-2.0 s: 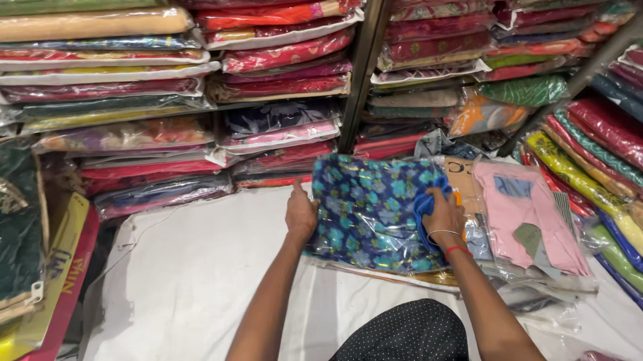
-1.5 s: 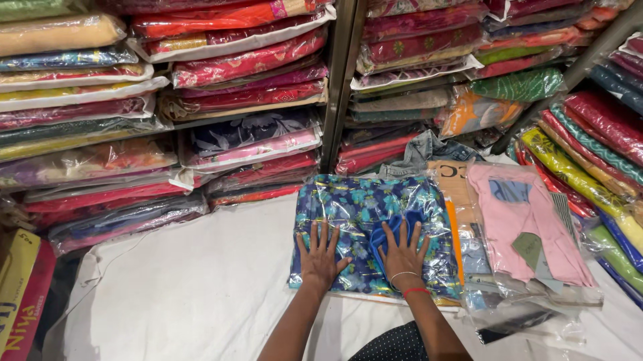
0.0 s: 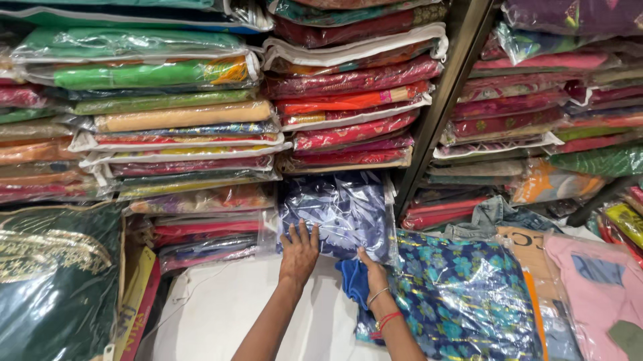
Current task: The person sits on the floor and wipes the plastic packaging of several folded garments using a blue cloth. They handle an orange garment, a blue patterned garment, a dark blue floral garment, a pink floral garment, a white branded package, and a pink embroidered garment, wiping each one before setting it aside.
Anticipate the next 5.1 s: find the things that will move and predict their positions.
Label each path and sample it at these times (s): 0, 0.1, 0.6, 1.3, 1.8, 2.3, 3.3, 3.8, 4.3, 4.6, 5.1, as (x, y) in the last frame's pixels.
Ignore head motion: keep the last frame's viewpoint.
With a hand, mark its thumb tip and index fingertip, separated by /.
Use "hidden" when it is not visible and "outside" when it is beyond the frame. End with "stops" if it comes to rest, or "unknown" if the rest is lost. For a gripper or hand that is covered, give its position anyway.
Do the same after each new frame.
blue wiping cloth: (354, 280) (350, 303) outside (314, 312) (270, 304) (234, 320) (294, 277) (262, 345) (341, 310) (336, 307) (344, 324)
packaged navy floral garment: (335, 214) (334, 227) (312, 288) (283, 311) (276, 316) (280, 314) (276, 323) (276, 322) (269, 335) (271, 336) (276, 353)
left hand: (307, 245)/(314, 223) (303, 265)/(311, 240) (250, 348)/(267, 319) (254, 345)/(214, 341) (249, 337)/(226, 316) (248, 355)/(231, 332) (246, 345)/(226, 323) (241, 346)/(232, 325) outside/(230, 351) outside outside/(180, 357)
right hand: (361, 249)/(355, 258) (358, 270)/(351, 279) outside (307, 308)/(316, 285) (272, 339)/(263, 315) (238, 348)/(230, 331) (291, 301)/(288, 282) outside/(257, 348) (336, 325)/(340, 301) (334, 320)/(362, 282) (346, 337)/(367, 302)

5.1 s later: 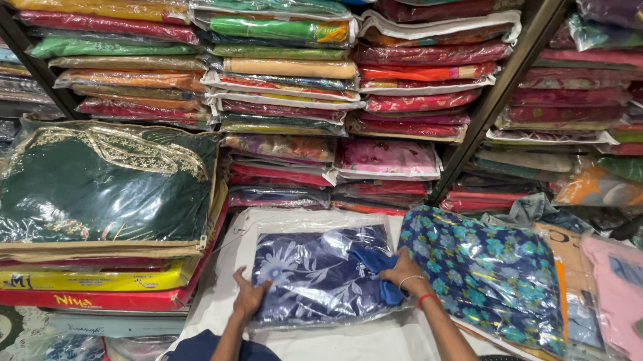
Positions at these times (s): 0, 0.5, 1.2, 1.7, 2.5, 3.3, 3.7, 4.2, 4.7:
blue wiping cloth: (379, 268) (492, 198) (378, 228) (273, 266) (265, 252) (290, 264) (373, 242) (283, 258) (291, 217)
packaged navy floral garment: (321, 275) (350, 246) (327, 252) (333, 252) (333, 247) (336, 248) (327, 254) (333, 246) (336, 245)
left hand: (271, 277)/(244, 265) (234, 217)/(259, 224) (286, 288)/(265, 279) (300, 289)/(280, 270) (304, 284)/(283, 263) (298, 279)/(280, 258) (305, 279)/(278, 258) (293, 285)/(277, 263) (306, 272)/(276, 255)
right hand: (380, 276)/(401, 255) (487, 193)/(462, 189) (380, 218)/(381, 206) (289, 274)/(277, 259) (278, 256)/(265, 241) (293, 274)/(293, 255) (378, 251)/(381, 237) (293, 272)/(286, 255) (297, 225)/(293, 213)

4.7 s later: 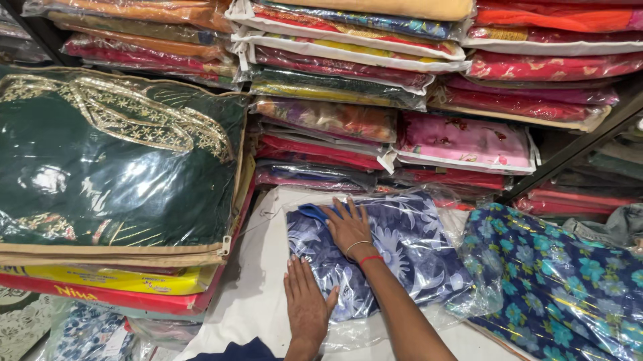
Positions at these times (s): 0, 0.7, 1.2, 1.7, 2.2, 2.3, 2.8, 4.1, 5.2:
blue wiping cloth: (321, 213) (400, 303) (437, 277) (418, 318) (502, 313) (508, 311) (589, 316) (589, 316) hidden
packaged navy floral garment: (377, 255) (367, 260) (372, 263) (357, 255) (353, 258) (354, 258) (345, 281) (356, 274) (598, 258)
left hand: (338, 287)/(301, 263) (335, 296)/(303, 266) (384, 324)/(375, 274) (322, 290)/(348, 263) outside/(454, 316) (448, 353)/(456, 315) outside/(409, 360) outside (521, 235)/(510, 220)
right hand: (328, 222)/(323, 206) (400, 323)/(402, 291) (425, 289)/(438, 260) (433, 320)/(436, 302) (523, 301)/(511, 283) (530, 296)/(525, 277) (480, 291)/(452, 269) (433, 308)/(454, 279) (580, 349)/(591, 334)

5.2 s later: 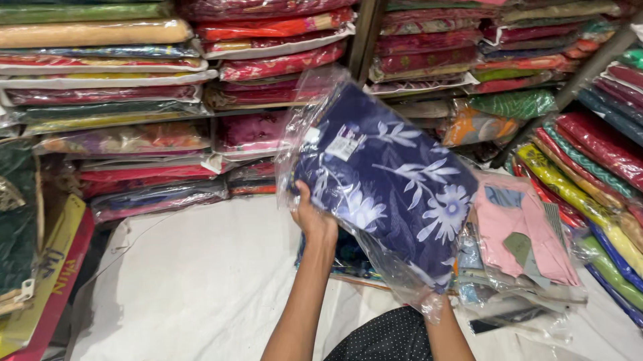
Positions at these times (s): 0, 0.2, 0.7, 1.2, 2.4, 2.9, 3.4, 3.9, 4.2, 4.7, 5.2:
blue wiping cloth: hidden hidden (476, 187) (383, 209) (286, 260) (325, 286) (310, 318) (254, 238) (225, 244) (263, 200) (144, 257)
packaged navy floral garment: (387, 186) (393, 219) (386, 228) (393, 227) (401, 215) stops
pink floral garment in white Saksham package: (251, 134) (251, 134) (251, 134) (251, 134) (257, 163) (227, 258) (202, 279) (202, 254) (199, 250) (193, 252) (192, 240)
left hand: (300, 182)/(300, 175) (314, 222)/(319, 220) (320, 259)/(310, 259) (318, 271)/(320, 270) (240, 207)/(233, 201) (173, 264)/(181, 258) (180, 287)/(155, 272) (178, 279)/(142, 269) (189, 283)/(158, 262) (172, 284)/(148, 267) (140, 276)/(107, 278)
right hand: (396, 253)/(402, 240) (447, 238)/(453, 232) (473, 188)/(477, 179) (369, 235)/(377, 220) (288, 239)/(289, 229) (329, 240)/(321, 252) (282, 286)/(288, 292) (243, 252)/(250, 234) (213, 256)/(211, 232) (252, 215)/(258, 196) (135, 292)/(126, 271)

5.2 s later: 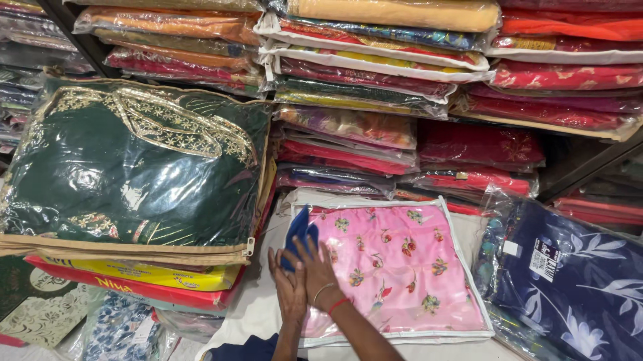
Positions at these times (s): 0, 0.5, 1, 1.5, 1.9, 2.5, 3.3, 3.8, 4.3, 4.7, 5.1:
blue wiping cloth: (299, 239) (432, 260) (314, 298) (448, 312) (447, 332) (511, 326) (407, 248) (364, 212) (427, 218) (572, 278) (451, 283)
pink floral garment in white Saksham package: (387, 269) (373, 273) (378, 277) (379, 287) (457, 272) (366, 283) (361, 274) (357, 267) (355, 269) (421, 299) (432, 306)
left hand: (301, 263)/(270, 250) (296, 267)/(283, 255) (297, 268)/(290, 257) (324, 286)/(311, 273) (401, 328)/(432, 302) (285, 305)/(299, 289) (302, 284)/(271, 250) (284, 270)/(266, 253) (296, 266)/(275, 258) (334, 262)/(326, 238) (364, 312)/(330, 271)
right hand: (288, 273)/(284, 249) (411, 279)/(418, 256) (294, 345)/(299, 310) (424, 331)/(436, 306) (435, 324)/(436, 305) (521, 285)/(505, 282) (377, 274)/(390, 248) (366, 235)/(364, 214) (412, 242)/(426, 210) (523, 291)/(540, 260) (416, 302)/(428, 277)

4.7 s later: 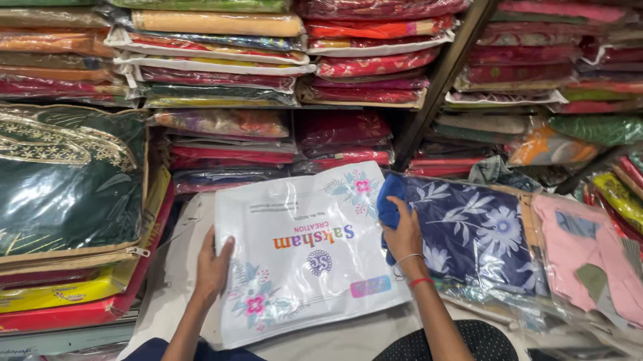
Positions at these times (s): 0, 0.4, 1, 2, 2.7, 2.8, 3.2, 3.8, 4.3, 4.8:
blue wiping cloth: (392, 201) (330, 232) (339, 237) (309, 304) (315, 329) (315, 329) hidden hidden hidden hidden
pink floral garment in white Saksham package: (309, 251) (326, 260) (326, 254) (276, 262) (312, 188) (371, 173) (407, 218) (407, 223) stops
bundle of packaged clothes with light pink garment: (588, 261) (588, 261) (588, 261) (588, 261) (588, 261) (588, 261) (588, 261) (577, 253) (621, 272) outside
left hand: (232, 239)/(224, 222) (273, 281)/(239, 254) (275, 282)/(242, 254) (210, 280)/(185, 285) (243, 229)/(223, 227) (299, 191)/(285, 187) (343, 210)/(327, 201) (347, 218)/(335, 228) stops
right hand: (380, 225)/(385, 199) (314, 260)/(321, 237) (323, 261)/(329, 241) (308, 290)/(317, 271) (424, 258)/(427, 246) (476, 256)/(480, 245) (489, 265)/(507, 279) (555, 305)/(528, 314) outside outside

